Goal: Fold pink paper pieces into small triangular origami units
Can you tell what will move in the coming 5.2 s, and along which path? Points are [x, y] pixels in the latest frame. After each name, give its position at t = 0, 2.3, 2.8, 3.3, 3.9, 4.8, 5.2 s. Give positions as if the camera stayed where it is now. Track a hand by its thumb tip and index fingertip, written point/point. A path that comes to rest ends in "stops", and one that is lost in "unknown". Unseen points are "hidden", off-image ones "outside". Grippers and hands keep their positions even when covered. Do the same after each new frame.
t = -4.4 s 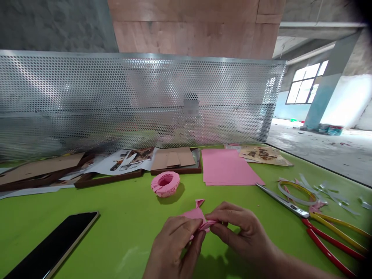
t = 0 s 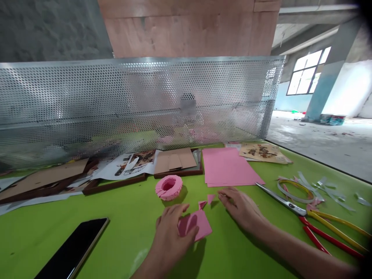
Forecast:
small pink paper rectangle: [195, 226] [203, 234] [205, 216] [201, 213] [205, 225] [212, 231] [211, 230]
left hand: [195, 221]/[189, 208] [204, 234]/[209, 240] [190, 222]/[199, 211] unknown
right hand: [221, 195]/[219, 199] [212, 230]/[214, 239] [222, 214]/[216, 216] [224, 215]/[216, 214] [215, 220]/[213, 224] [225, 218]/[221, 225] [226, 217]/[220, 222]

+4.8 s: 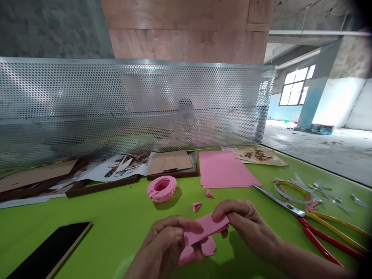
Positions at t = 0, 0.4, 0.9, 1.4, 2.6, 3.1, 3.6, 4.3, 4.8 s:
small pink paper rectangle: [206, 228] [205, 228] [203, 223] [204, 241] [205, 236] [212, 252] [211, 257] [214, 219] [204, 229]
left hand: [187, 229]/[196, 228] [201, 226]/[200, 214] [205, 230]/[202, 217] [210, 234]/[214, 262] [211, 233]/[213, 254] [218, 250]/[212, 274] [207, 251]/[202, 270] [197, 225]/[202, 236] [210, 224]/[210, 244]
right hand: [221, 217]/[216, 224] [222, 216]/[215, 221] [203, 231]/[204, 235] [205, 246]/[205, 244] [207, 231]/[213, 242] [205, 240]/[220, 247] [210, 215]/[208, 211] [216, 197]/[222, 208] [213, 218]/[212, 233]

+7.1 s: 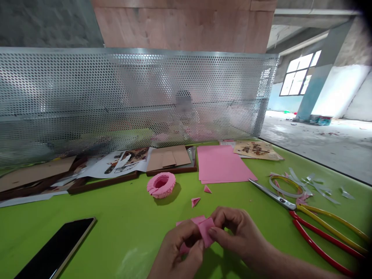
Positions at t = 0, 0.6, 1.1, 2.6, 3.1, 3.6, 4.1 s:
left hand: [213, 237]/[218, 246] [212, 233]/[211, 252] [208, 229]/[208, 249] [196, 217]/[196, 235] [197, 222]/[195, 241] [214, 232]/[208, 244] [217, 235]/[209, 257]
right hand: [208, 231]/[220, 240] [207, 233]/[218, 245] [203, 238]/[205, 242] [198, 243]/[197, 251] [204, 234]/[209, 251] [205, 228]/[209, 236] [207, 233]/[208, 234]

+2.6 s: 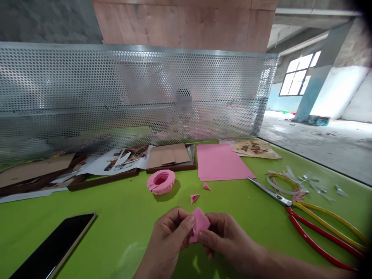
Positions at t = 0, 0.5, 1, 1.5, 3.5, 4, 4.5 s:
small pink paper rectangle: [200, 222] [198, 224] [203, 229] [206, 223] [210, 235] [207, 224] [204, 220]
left hand: [195, 212]/[195, 229] [195, 217]/[194, 234] [212, 226]/[207, 237] [215, 229]/[207, 250] [212, 238]/[203, 253] [207, 229]/[201, 249] [209, 228]/[204, 243]
right hand: [197, 236]/[195, 245] [202, 228]/[207, 244] [204, 222]/[208, 230] [206, 226]/[207, 228] [211, 217]/[212, 233] [210, 222]/[202, 216] [213, 221]/[205, 220]

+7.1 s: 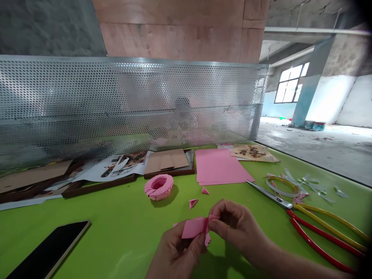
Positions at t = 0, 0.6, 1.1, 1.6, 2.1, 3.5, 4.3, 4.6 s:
left hand: [212, 234]/[212, 242] [213, 231]/[211, 246] [215, 232]/[210, 251] [213, 228]/[210, 246] [201, 223]/[201, 233] [209, 235]/[216, 247] [213, 238]/[216, 241] [210, 235]/[216, 237]
right hand: [207, 224]/[213, 225] [207, 227]/[212, 227] [205, 227]/[211, 228] [205, 228]/[206, 218] [205, 222]/[208, 232] [208, 218]/[206, 245] [204, 244]/[213, 254] [206, 248]/[210, 256]

